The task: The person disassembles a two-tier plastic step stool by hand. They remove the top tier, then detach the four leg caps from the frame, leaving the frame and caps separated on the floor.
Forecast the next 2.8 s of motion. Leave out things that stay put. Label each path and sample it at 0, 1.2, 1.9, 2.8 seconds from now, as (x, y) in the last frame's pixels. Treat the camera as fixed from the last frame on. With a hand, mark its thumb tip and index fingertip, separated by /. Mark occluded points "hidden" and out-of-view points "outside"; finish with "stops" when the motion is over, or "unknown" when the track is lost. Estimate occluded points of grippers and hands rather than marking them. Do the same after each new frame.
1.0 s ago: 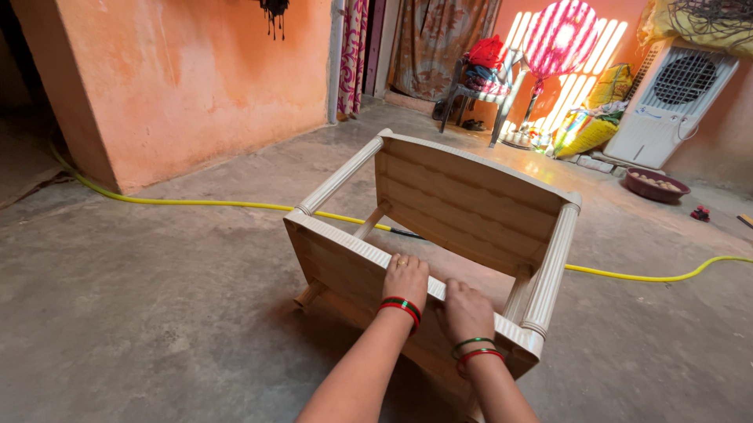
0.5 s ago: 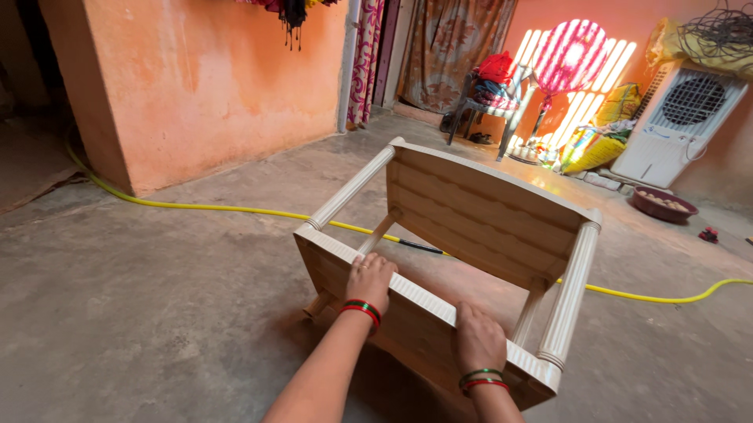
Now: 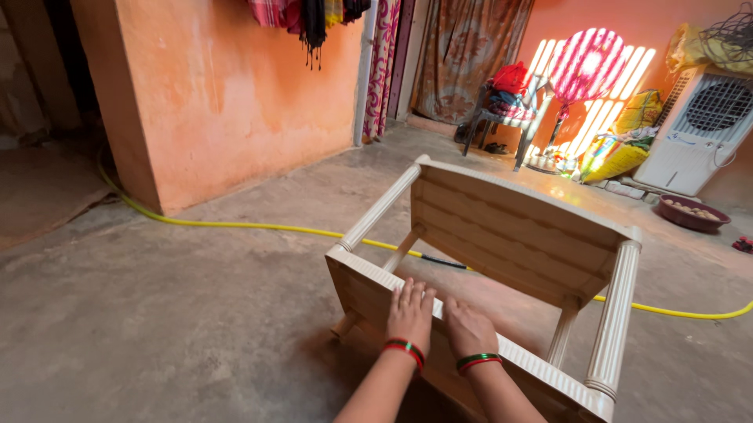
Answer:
beige two-tier plastic stool: (480, 288) (376, 255) (483, 290) (516, 317)
left hand: (424, 312)/(429, 288) (464, 206)/(462, 164) (598, 286)/(567, 245) (623, 332)/(595, 295)
right hand: (454, 315)/(453, 310) (478, 207)/(475, 207) (628, 253)/(627, 247) (608, 312)/(604, 286)

